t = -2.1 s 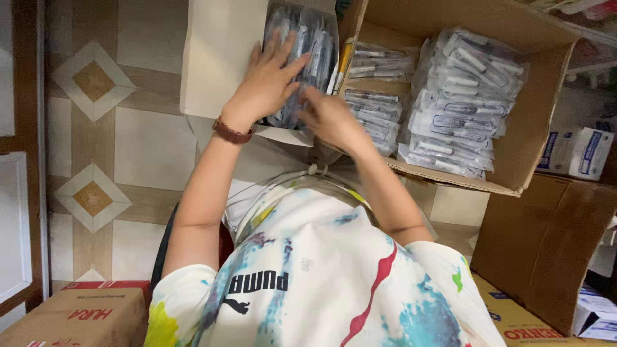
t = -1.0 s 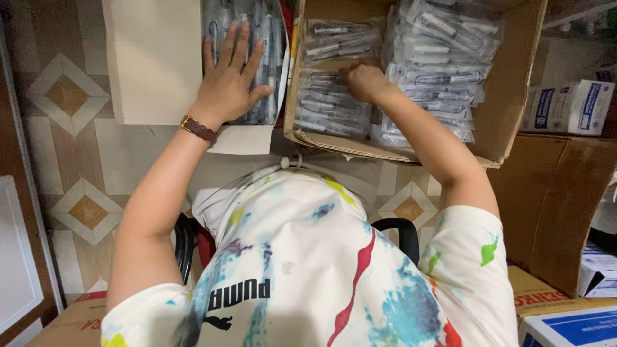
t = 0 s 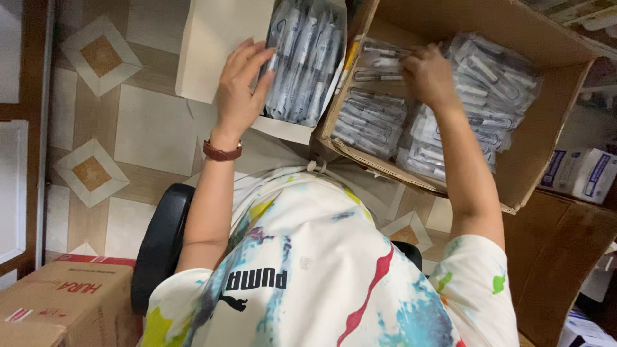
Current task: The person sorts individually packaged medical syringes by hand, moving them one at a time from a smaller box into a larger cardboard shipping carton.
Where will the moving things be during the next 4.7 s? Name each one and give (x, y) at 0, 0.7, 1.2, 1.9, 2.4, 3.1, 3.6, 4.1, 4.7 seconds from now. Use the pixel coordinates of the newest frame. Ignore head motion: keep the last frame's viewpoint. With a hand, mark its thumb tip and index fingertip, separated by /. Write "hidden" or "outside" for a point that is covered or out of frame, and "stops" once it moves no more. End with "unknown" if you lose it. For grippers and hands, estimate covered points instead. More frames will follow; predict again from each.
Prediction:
wrapped syringe: (384, 69) (348, 96) (290, 119) (300, 74) (304, 75) hidden hidden hidden hidden
left hand: (272, 73)/(271, 51) (288, 104)/(293, 88) (289, 113)/(284, 91) (292, 105)/(288, 88) (291, 103)/(290, 91) (303, 115)/(313, 73) (306, 107)/(313, 64) (284, 81)/(281, 49) (272, 99)/(272, 66)
right hand: (405, 71)/(403, 62) (354, 98)/(348, 88) (309, 127)/(288, 111) (317, 83)/(299, 77) (316, 90)/(299, 82) (394, 85)/(391, 68) (391, 103)/(385, 96) (389, 102)/(383, 90) (402, 92)/(405, 86)

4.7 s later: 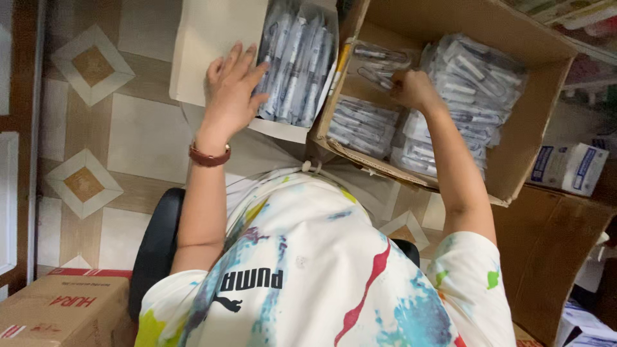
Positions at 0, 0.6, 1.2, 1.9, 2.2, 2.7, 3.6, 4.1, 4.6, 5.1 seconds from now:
wrapped syringe: (382, 77) (396, 62) (270, 52) (258, 59) (260, 56) hidden hidden hidden hidden hidden
left hand: (267, 98)/(266, 66) (269, 112)/(264, 77) (239, 87)/(234, 65) (260, 94)/(248, 69) (251, 80)/(251, 73) (273, 112)/(269, 60) (318, 123)/(314, 84) (318, 114)/(314, 82) (312, 122)/(307, 88) (267, 69)/(279, 52)
right hand: (394, 91)/(398, 86) (407, 54)/(404, 45) (282, 62)/(268, 53) (273, 46)/(262, 29) (276, 55)/(264, 41) (273, 65)/(268, 33) (376, 115)/(375, 104) (356, 141)/(355, 107) (365, 122)/(362, 107) (370, 124)/(375, 120)

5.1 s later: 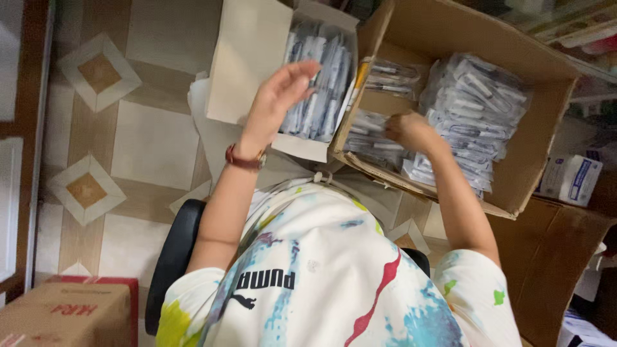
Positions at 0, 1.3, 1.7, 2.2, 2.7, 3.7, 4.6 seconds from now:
wrapped syringe: (376, 125) (348, 110) (338, 91) (334, 83) (336, 85) hidden hidden
left hand: (303, 82)/(313, 66) (275, 56)/(293, 43) (268, 55)/(288, 41) (290, 67)/(300, 53) (323, 122)/(332, 73) (318, 125)/(343, 69) (268, 35)/(289, 30)
right hand: (385, 134)/(390, 130) (344, 113)/(353, 95) (333, 81)/(344, 78) (333, 72)/(342, 66) (334, 93)/(343, 84) (341, 126)/(323, 111) (378, 125)/(379, 113)

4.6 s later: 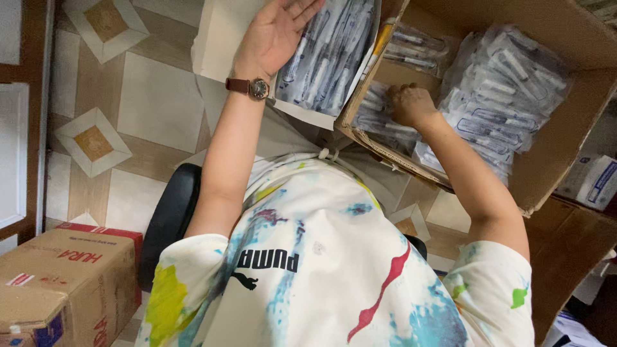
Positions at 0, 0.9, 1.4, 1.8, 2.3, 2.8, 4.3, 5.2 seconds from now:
wrapped syringe: (388, 100) (430, 78) (369, 25) (346, 63) (327, 31) hidden hidden hidden
wrapped syringe: hidden hidden hidden hidden hidden hidden (373, 70) (306, 69)
left hand: outside (288, 16)/outside (301, 53)/(300, 13) (314, 72)/(321, 46) (324, 83)/(326, 66) (330, 97)/(358, 45) (295, 80)/(303, 57) (287, 80)/(287, 64)
right hand: (395, 109)/(397, 96) (432, 106)/(436, 97) (402, 57)/(397, 36) (381, 48)/(385, 37) (341, 61)/(332, 58) (431, 60)/(424, 41) (372, 89)/(390, 56) (303, 87)/(303, 67)

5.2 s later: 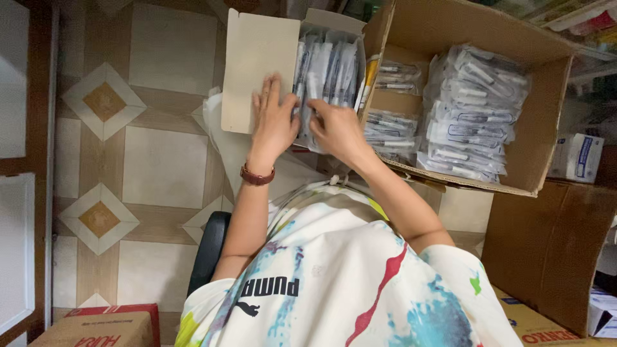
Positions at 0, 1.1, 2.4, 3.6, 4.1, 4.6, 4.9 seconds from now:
wrapped syringe: (312, 104) (326, 99) hidden hidden hidden hidden hidden
wrapped syringe: hidden hidden (386, 119) (347, 112) (346, 109) (344, 81) (341, 72)
left hand: (295, 117)/(293, 104) (310, 114)/(298, 107) (324, 96)/(321, 86) (330, 144)/(334, 125) (331, 143)/(332, 124) (331, 139)/(332, 124) (339, 131)/(343, 100)
right hand: (314, 119)/(310, 103) (334, 71)/(326, 46) (401, 129)/(401, 119) (347, 123)/(355, 93) (346, 124)/(352, 91) (339, 105)/(348, 78) (361, 95)/(363, 59)

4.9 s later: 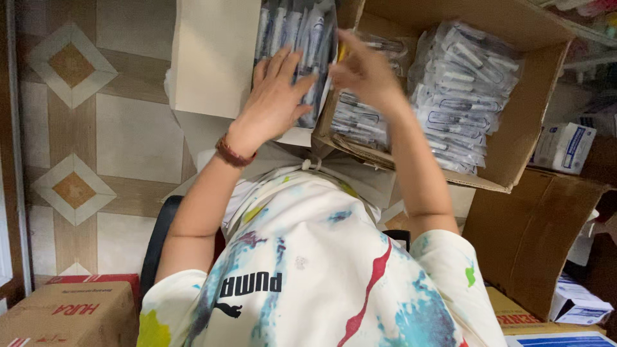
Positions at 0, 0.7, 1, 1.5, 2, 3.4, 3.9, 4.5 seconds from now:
wrapped syringe: hidden hidden (358, 95) (371, 94) (424, 35) (296, 38) hidden hidden
wrapped syringe: hidden hidden hidden hidden hidden hidden (369, 92) (359, 85)
left hand: (307, 112)/(313, 78) (323, 112)/(325, 48) (307, 76)/(302, 41) (260, 65)/(258, 45) (284, 98)/(290, 80) (287, 100)/(279, 83) (305, 88)/(307, 47) (285, 79)/(284, 46)
right hand: (333, 73)/(338, 31) (371, 103)/(368, 92) (373, 101)/(366, 83) (382, 94)/(377, 90) (429, 52)/(423, 51) (334, 30)/(308, 17) (382, 81)/(376, 73) (373, 86)/(372, 82)

